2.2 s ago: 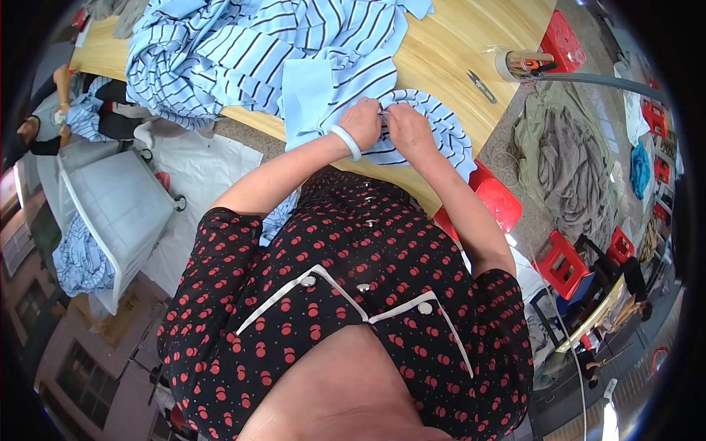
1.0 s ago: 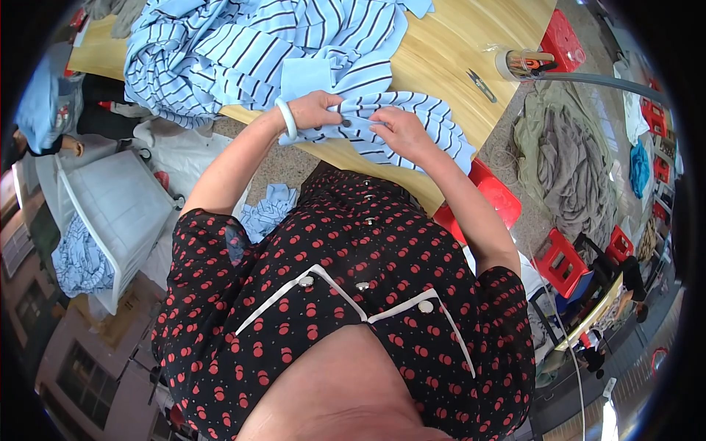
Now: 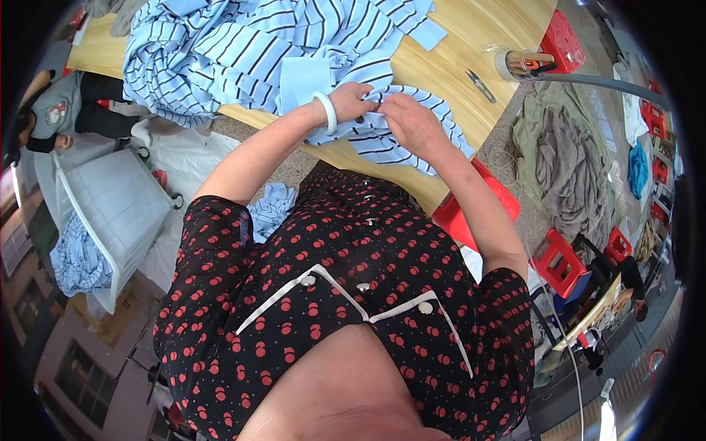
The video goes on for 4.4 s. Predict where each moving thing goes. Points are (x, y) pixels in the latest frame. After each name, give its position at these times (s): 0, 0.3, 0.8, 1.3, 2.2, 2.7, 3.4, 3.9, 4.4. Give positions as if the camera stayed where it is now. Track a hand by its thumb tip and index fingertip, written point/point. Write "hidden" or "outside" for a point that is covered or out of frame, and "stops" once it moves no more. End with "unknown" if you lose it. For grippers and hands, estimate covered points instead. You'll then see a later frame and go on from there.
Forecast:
light blue striped polo shirt: (373, 97) (378, 97) (377, 96) (370, 90) (369, 89) (371, 91) (382, 121) (355, 227) (252, 365)
left hand: (377, 108)/(368, 107) (382, 108)/(370, 111) (377, 108)/(371, 112) (381, 119)/(370, 116) (377, 113)/(374, 109) (373, 116)/(377, 110) (381, 137)/(376, 134) (349, 220)/(340, 202) (262, 426)/(257, 430)
right hand: (392, 118)/(387, 113) (395, 113)/(393, 110) (392, 114)/(390, 109) (392, 116)/(388, 112) (397, 111)/(392, 106) (393, 112)/(392, 97) (425, 133)/(409, 121) (412, 197)/(376, 173) (359, 197)/(340, 191)

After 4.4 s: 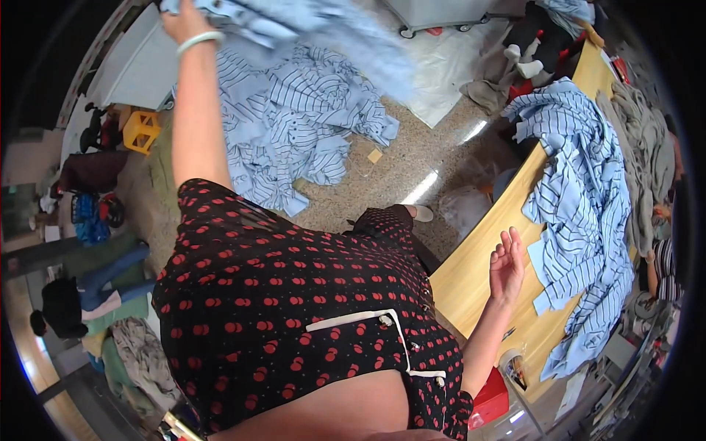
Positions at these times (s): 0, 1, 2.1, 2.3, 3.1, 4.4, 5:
light blue striped polo shirt: hidden (569, 246) (566, 265) (575, 271) (546, 257) (530, 258) (540, 271)
left hand: outside (563, 207)/(570, 193) (523, 302)/(514, 292) (553, 236)/(540, 238) (584, 196)/(572, 200) (508, 271)/(519, 267) (552, 279)/(544, 280)
right hand: (517, 245)/(514, 228) (494, 278)/(492, 273) (560, 278)/(562, 271) (579, 293)/(582, 283) (523, 324)/(521, 315) (527, 286)/(527, 286) (495, 314)/(495, 314)

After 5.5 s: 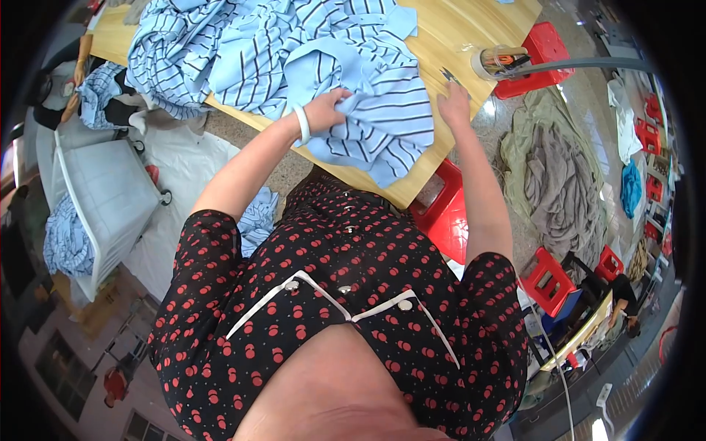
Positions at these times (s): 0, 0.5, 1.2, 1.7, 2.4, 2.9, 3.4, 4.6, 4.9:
light blue striped polo shirt: (359, 105) (354, 98) (360, 99) (346, 95) (345, 94) (345, 94) (347, 94) (355, 92) (356, 92)
small metal thread snips: (453, 80) (452, 82) (405, 105) (384, 102) (384, 103) (388, 109) (385, 101) (389, 105) (391, 104)
left hand: (347, 119)/(354, 97) (315, 119)/(329, 103) (357, 104)/(366, 107) (360, 93)/(369, 96) (363, 93)/(369, 99) (359, 95)/(364, 100) (367, 91)/(371, 97) stops
right hand: (440, 93)/(447, 85) (448, 91)/(454, 88) (407, 110)/(395, 100) (377, 113)/(384, 95) (380, 113)/(386, 97) (381, 118)/(387, 102) (370, 112)/(384, 91) (376, 115)/(389, 101) (381, 113)/(393, 102)

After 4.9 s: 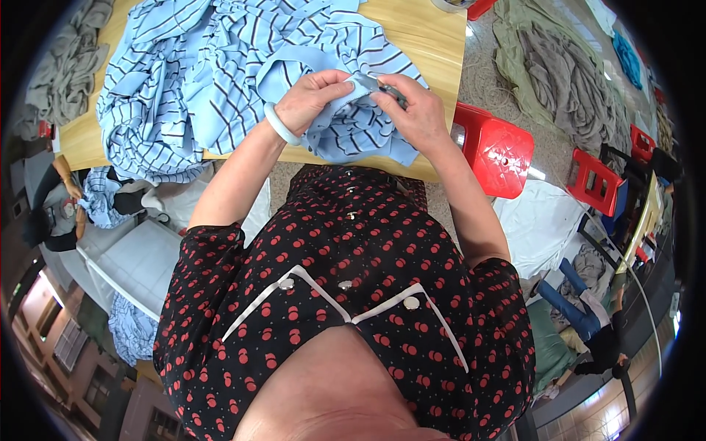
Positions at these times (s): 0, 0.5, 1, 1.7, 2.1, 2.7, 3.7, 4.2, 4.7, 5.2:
small metal thread snips: (383, 88) (385, 89) (377, 93) (384, 74) (372, 85) (379, 81) (404, 54) (371, 86) stops
left hand: (351, 86)/(360, 86) (347, 89)/(354, 92) (346, 91)/(355, 94) (331, 81)/(340, 82) (343, 81)/(352, 82) (345, 83)/(353, 84) (352, 96)/(355, 78) (338, 81)/(346, 85) (336, 88)/(347, 93) (343, 93)/(351, 96)
right hand: (377, 99)/(382, 82) (377, 101)/(381, 82) (366, 105)/(369, 76) (378, 84)/(388, 64) (367, 93)/(374, 76) (369, 91)/(377, 76) (385, 68)/(393, 47) (373, 99)/(375, 76) (370, 97)/(372, 79) (367, 103)/(362, 76)

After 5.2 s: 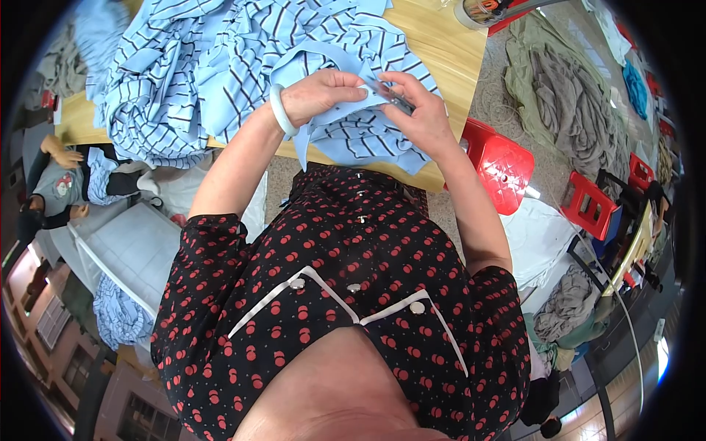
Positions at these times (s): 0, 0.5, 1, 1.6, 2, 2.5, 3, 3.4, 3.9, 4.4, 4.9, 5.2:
small metal thread snips: (394, 97) (418, 73) (384, 94) (384, 97) (384, 94) (393, 95) (385, 89) (397, 75) (373, 86) (376, 87) (433, 68) (458, 55)
left hand: (366, 97)/(372, 101) (357, 104)/(365, 101) (356, 92)/(362, 95) (358, 94)/(365, 97) (360, 88)/(366, 88) (365, 88)/(371, 88) (361, 98)/(366, 96) (338, 100)/(341, 97) (340, 78)/(346, 83) (339, 81)/(345, 86) (246, 82)/(246, 76) (260, 113)/(256, 108)
right hand: (387, 110)/(385, 82) (405, 82)/(412, 63) (382, 106)/(387, 86) (383, 103)/(389, 89) (380, 101)/(391, 87) (387, 101)/(398, 91) (379, 100)/(386, 72) (384, 89)/(391, 66) (367, 101)/(376, 78) (372, 98)/(379, 80) (422, 71)/(432, 66) (452, 60)/(460, 55)

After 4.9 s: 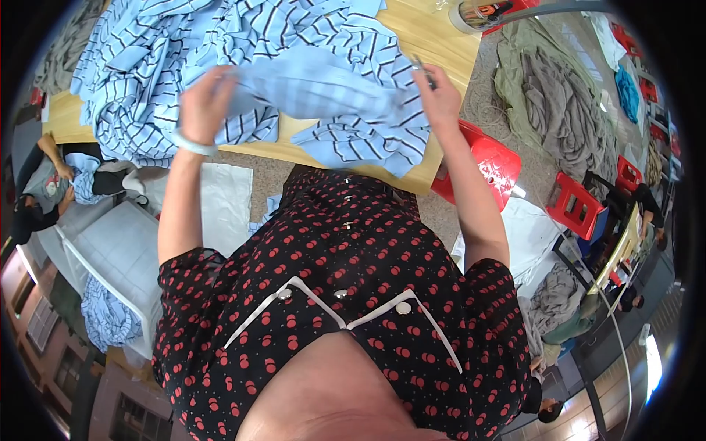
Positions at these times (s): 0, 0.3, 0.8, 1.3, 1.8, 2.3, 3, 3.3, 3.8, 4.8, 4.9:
light blue striped polo shirt: (342, 94) (335, 97) (338, 103) (339, 101) (359, 103) (361, 121) (355, 173) (332, 153) (312, 154) (322, 297) (319, 289)
small metal thread snips: (424, 72) (449, 58) (435, 39) (444, 46) stops
left hand: (232, 86)/(231, 79) (246, 117)/(242, 111) (339, 158)/(325, 166) (332, 151)/(334, 153) (387, 161)/(385, 166) (341, 145)/(342, 134) (295, 124)/(292, 120) (279, 109)/(273, 109) (286, 79)/(273, 82) (348, 325)/(326, 305) (348, 318)/(322, 297)
right hand: (412, 75)/(422, 70) (442, 62)/(451, 58) (435, 51)/(441, 39) (410, 124)/(405, 109) (388, 174)/(383, 148) (398, 246)/(384, 237) (418, 353)/(404, 351) (394, 321)/(383, 312) (400, 283)/(392, 273) (258, 238)/(263, 216) (257, 223)/(264, 201)

